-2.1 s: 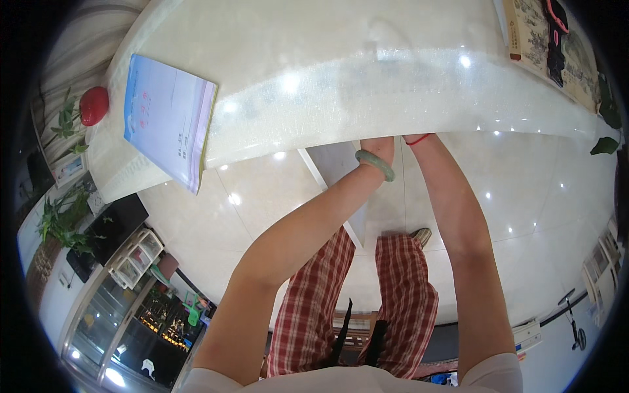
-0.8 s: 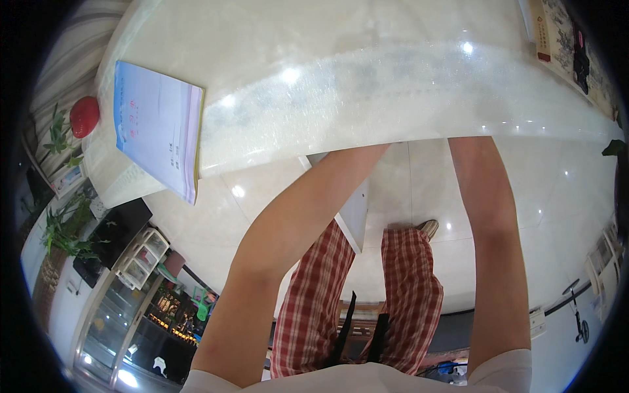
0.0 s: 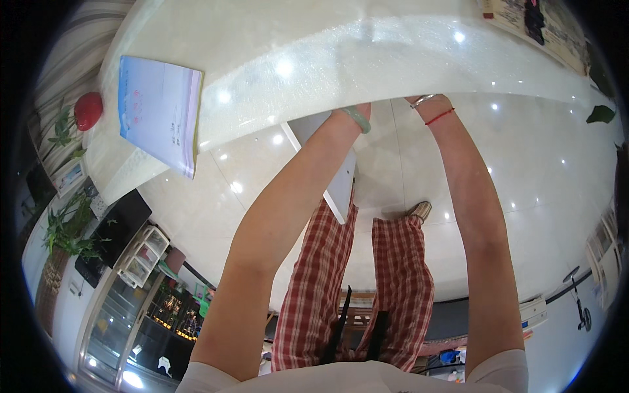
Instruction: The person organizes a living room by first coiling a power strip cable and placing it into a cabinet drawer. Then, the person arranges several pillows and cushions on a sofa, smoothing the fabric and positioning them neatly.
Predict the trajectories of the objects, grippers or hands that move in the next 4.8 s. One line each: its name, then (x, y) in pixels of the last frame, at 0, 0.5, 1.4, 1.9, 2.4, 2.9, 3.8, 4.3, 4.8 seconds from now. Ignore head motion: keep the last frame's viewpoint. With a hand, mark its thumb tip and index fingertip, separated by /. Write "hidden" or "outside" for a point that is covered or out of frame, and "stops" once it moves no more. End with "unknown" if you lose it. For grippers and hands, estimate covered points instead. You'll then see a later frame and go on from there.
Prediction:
white cabinet door: (332, 172) (315, 154) (386, 115) hidden hidden hidden hidden hidden hidden
small white scrap: hidden hidden hidden hidden hidden hidden (261, 129) (263, 138) (314, 249)
left hand: (362, 59)/(359, 50) (323, 165)/(304, 143) (391, 121)/(374, 117) (397, 97)/(391, 75) (398, 134)/(403, 129) (316, 202)/(318, 197) (266, 132)/(260, 127) (271, 138)/(267, 137) (311, 247)/(317, 242)
right hand: (390, 69)/(391, 53) (375, 161)/(370, 164) (438, 122)/(414, 119) (484, 83)/(441, 65) (462, 145)/(433, 124) (339, 204)/(335, 199) (296, 155)/(288, 149) (307, 165)/(299, 157) (328, 253)/(320, 239)

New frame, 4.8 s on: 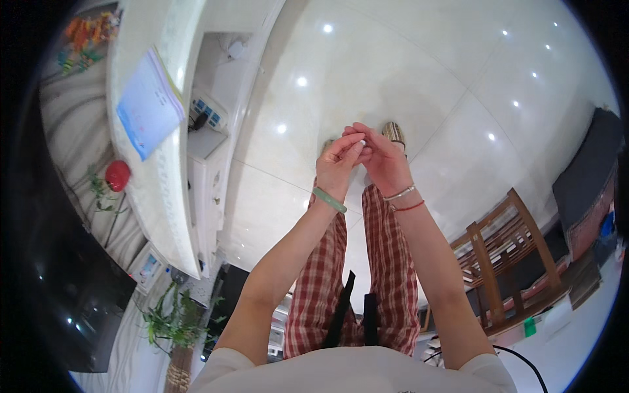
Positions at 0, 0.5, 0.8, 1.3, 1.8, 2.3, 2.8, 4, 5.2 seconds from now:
small white scrap: (363, 143) (478, 235) (500, 286) (513, 336) (514, 360) (478, 387) hidden hidden hidden
left hand: (358, 145)/(361, 136) (474, 241)/(483, 219) (494, 294)/(502, 280) (512, 338)/(515, 333) (514, 362)/(514, 357) (479, 388)/(480, 385) (468, 383)/(470, 382) (465, 381)/(467, 380) (506, 348)/(507, 344)
right hand: (376, 132)/(356, 126) (483, 243)/(479, 225) (503, 288)/(502, 278) (513, 340)/(514, 332) (510, 364)/(512, 358) (475, 389)/(478, 386) (455, 386)/(457, 383) (462, 379)/(463, 377) (499, 349)/(499, 347)

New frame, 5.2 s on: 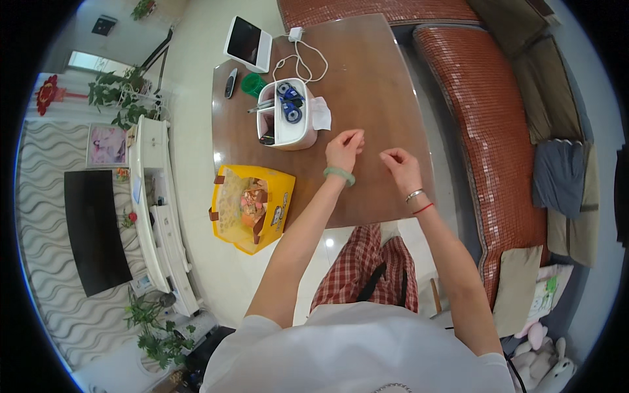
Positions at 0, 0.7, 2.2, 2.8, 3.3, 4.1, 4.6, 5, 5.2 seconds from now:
white and pink desk organizer: (286, 114) (286, 114) (286, 114) (286, 114) (286, 114) (304, 110) (296, 112) stops
left hand: (359, 133)/(361, 132) (350, 80)/(349, 80) (329, 109)/(325, 109) (250, 217)/(243, 214) (280, 158)/(257, 158) (306, 140)/(287, 142) (354, 133)/(353, 130) (449, 87)/(442, 86) (480, 79)/(478, 82)
right hand: (383, 155)/(383, 157) (358, 77)/(359, 77) (331, 102)/(332, 101) (254, 203)/(250, 203) (299, 125)/(306, 113) (328, 115)/(336, 116) (364, 121)/(365, 123) (463, 87)/(452, 91) (498, 79)/(488, 76)

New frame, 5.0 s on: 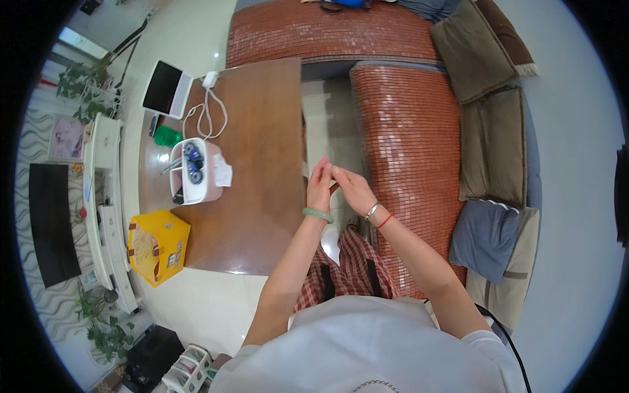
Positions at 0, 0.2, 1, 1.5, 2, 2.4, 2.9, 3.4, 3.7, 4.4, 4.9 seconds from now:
gray cushion with white zipper: (429, 8) (429, 8) (429, 8) (429, 8) (429, 8) (429, 8) (429, 8) (429, 8) (429, 8) (413, 3) outside
left hand: (327, 165)/(327, 158) (370, 157)/(373, 156) (392, 83)/(392, 79) (407, 54)/(407, 58) (402, 19)/(403, 17) (391, 11)/(390, 8) (393, 9)/(398, 4) outside outside (376, 4)/(380, 4) outside
right hand: (337, 170)/(333, 168) (394, 159)/(385, 152) (415, 76)/(413, 76) (430, 51)/(427, 55) (415, 24)/(414, 26) (403, 27)/(400, 32) (411, 33)/(412, 39) (406, 31)/(406, 36) (405, 29)/(406, 35) (417, 14)/(414, 21) (428, 5)/(429, 7)

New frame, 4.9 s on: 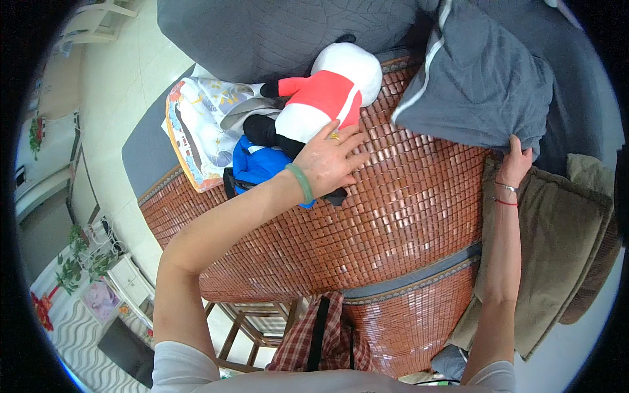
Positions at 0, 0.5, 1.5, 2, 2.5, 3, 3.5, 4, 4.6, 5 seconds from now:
gray cushion with white zipper: (477, 86) (449, 199) (421, 181) (420, 171) stops
folded pink umbrella: hidden (470, 50) (470, 50) (470, 50) (463, 50) (474, 90) (368, 190) (201, 231) (178, 203) (178, 203)
left hand: (354, 173)/(370, 154) (431, 107)/(410, 78) (396, 114)/(379, 112) (432, 85)/(429, 73) (456, 41)/(434, 34) (468, 89)/(451, 64) (332, 206)/(325, 161) (203, 228)/(191, 226) (341, 198)/(342, 185) (395, 154)/(365, 129)
right hand: (513, 132)/(513, 140) (489, 227)/(492, 221) (485, 180)/(496, 177) (440, 147)/(458, 133) (439, 147)/(456, 130) (449, 142)/(462, 127) (401, 212)/(399, 182) (309, 252)/(305, 237) (448, 209)/(449, 201) (463, 196)/(471, 192)

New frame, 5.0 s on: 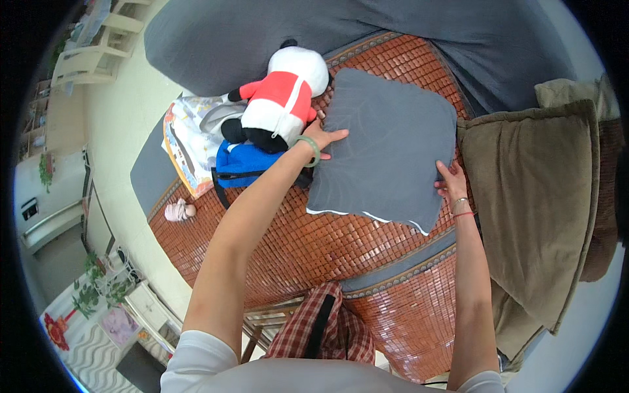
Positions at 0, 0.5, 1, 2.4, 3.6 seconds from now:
gray cushion with white zipper: (385, 147) (415, 85) (411, 29) (449, 44) (449, 44)
left hand: (351, 131)/(327, 118) (364, 87)/(353, 76) (366, 20)/(351, 5) (353, 52)/(338, 45) (331, 67)/(338, 48)
right hand: (438, 162)/(450, 160) (478, 119)/(479, 112) (457, 33)/(475, 34) (459, 92)/(477, 95) (440, 95)/(453, 86)

